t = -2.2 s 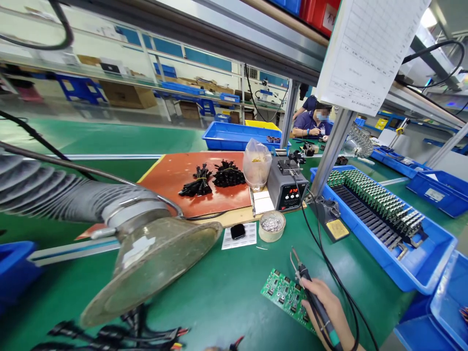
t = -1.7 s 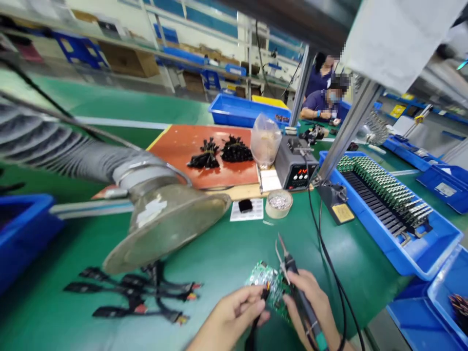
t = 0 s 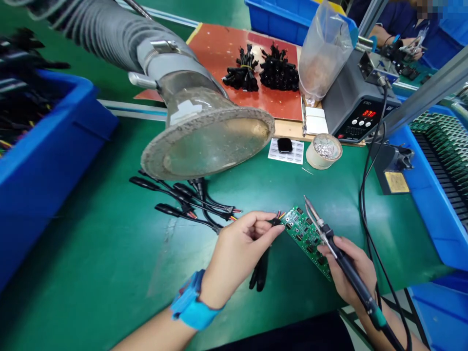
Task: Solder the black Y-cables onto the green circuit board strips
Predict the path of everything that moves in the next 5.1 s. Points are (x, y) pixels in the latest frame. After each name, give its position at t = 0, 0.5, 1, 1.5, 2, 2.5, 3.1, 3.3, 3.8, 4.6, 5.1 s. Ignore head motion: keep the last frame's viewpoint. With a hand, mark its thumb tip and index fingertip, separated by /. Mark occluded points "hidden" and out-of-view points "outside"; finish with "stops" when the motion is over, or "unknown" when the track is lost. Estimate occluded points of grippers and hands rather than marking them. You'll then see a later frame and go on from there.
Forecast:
soldering iron: (342, 261) (328, 287) (329, 287) (330, 283) stops
black Y-cable: (263, 255) (256, 270) (256, 270) (256, 271) (257, 271) (259, 272) (262, 273) stops
left hand: (281, 228)/(275, 219) (276, 237)/(277, 237) (275, 237)/(276, 237) (275, 237)/(278, 235) stops
right hand: (330, 257)/(332, 242) (323, 285)/(317, 273) (321, 282)/(316, 271) (323, 279)/(319, 266) (323, 278)/(319, 264) (320, 279)/(316, 265) (320, 277)/(315, 264) (320, 278)/(315, 264) (323, 279)/(319, 265) (324, 280)/(319, 263) (322, 279)/(316, 266)

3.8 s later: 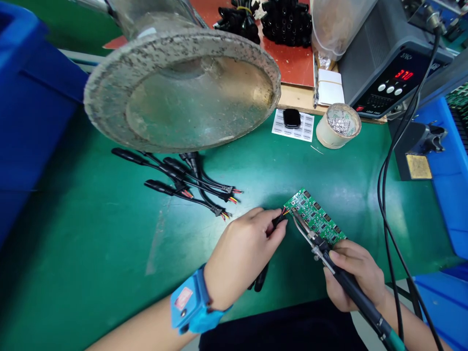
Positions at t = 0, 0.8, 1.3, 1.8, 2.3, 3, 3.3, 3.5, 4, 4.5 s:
black Y-cable: (266, 257) (268, 259) (267, 259) (270, 259) (271, 259) (271, 259) (270, 260) (269, 259) (269, 227) (271, 226)
right hand: (330, 267)/(329, 256) (331, 268)/(329, 255) (328, 267)/(324, 256) (326, 266)/(324, 254) (327, 265)/(323, 253) (333, 267)/(333, 255) (334, 264)/(336, 255) (333, 268)/(333, 257) (323, 265)/(320, 254) (322, 265)/(319, 252)

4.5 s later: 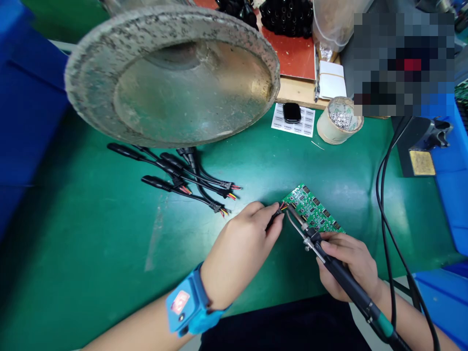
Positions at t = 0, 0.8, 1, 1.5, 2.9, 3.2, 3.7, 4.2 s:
soldering iron: (337, 269) (345, 271) (346, 277) (344, 273) (343, 267) (343, 266) (353, 264) (350, 265)
black Y-cable: (271, 222) (271, 221) (270, 219) (277, 218) (282, 216) (284, 216) (281, 216) (278, 220)
left hand: (279, 217)/(282, 210) (280, 215)/(281, 207) (278, 213)/(282, 209) (284, 208)/(285, 213) (288, 209)/(283, 212) (288, 209)/(283, 213) stops
right hand: (322, 261)/(319, 249) (332, 263)/(334, 253) (333, 272)/(336, 260) (330, 268)/(331, 260) (330, 258)/(328, 249) (331, 259)/(330, 250) (336, 256)/(338, 249) (332, 258)/(334, 248)

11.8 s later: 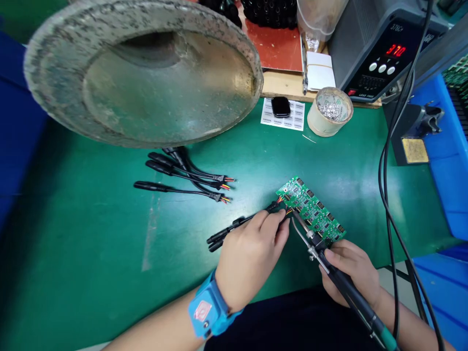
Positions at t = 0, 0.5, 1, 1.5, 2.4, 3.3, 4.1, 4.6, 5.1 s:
soldering iron: (338, 273) (340, 272) (336, 271) (344, 274) (342, 276) (342, 273) (347, 273) (351, 274) (348, 272)
black Y-cable: (279, 224) (280, 222) (281, 221) (282, 221) (250, 222) (251, 222) (251, 223) (251, 223) (252, 219)
right hand: (325, 267)/(321, 252) (329, 266)/(328, 251) (325, 266)/(324, 251) (334, 265)/(332, 253) (330, 274)/(330, 260) (327, 269)/(326, 256) (334, 265)/(332, 254) stops

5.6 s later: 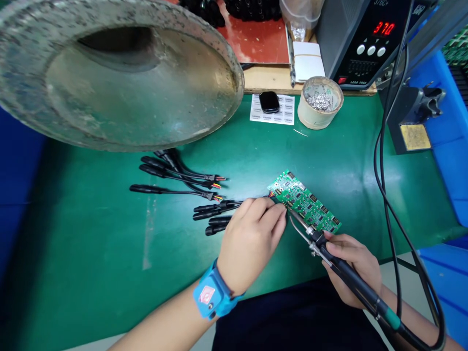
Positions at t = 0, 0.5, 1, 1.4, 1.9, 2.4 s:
soldering iron: (341, 266) (340, 266) (375, 247) (381, 246) (375, 253) (337, 267)
short piece of solder wire: (301, 133) (301, 133) (301, 133) (288, 143) (270, 158) (278, 205)
left hand: (285, 214)/(286, 210) (285, 214)/(286, 210) (289, 187)/(285, 182) (300, 127)/(297, 140) (267, 160)/(266, 163) (275, 214)/(278, 206)
right hand: (326, 261)/(324, 250) (325, 262)/(327, 252) (365, 249)/(372, 240) (368, 246)/(375, 237) (361, 252)/(371, 244) (324, 266)/(323, 253)

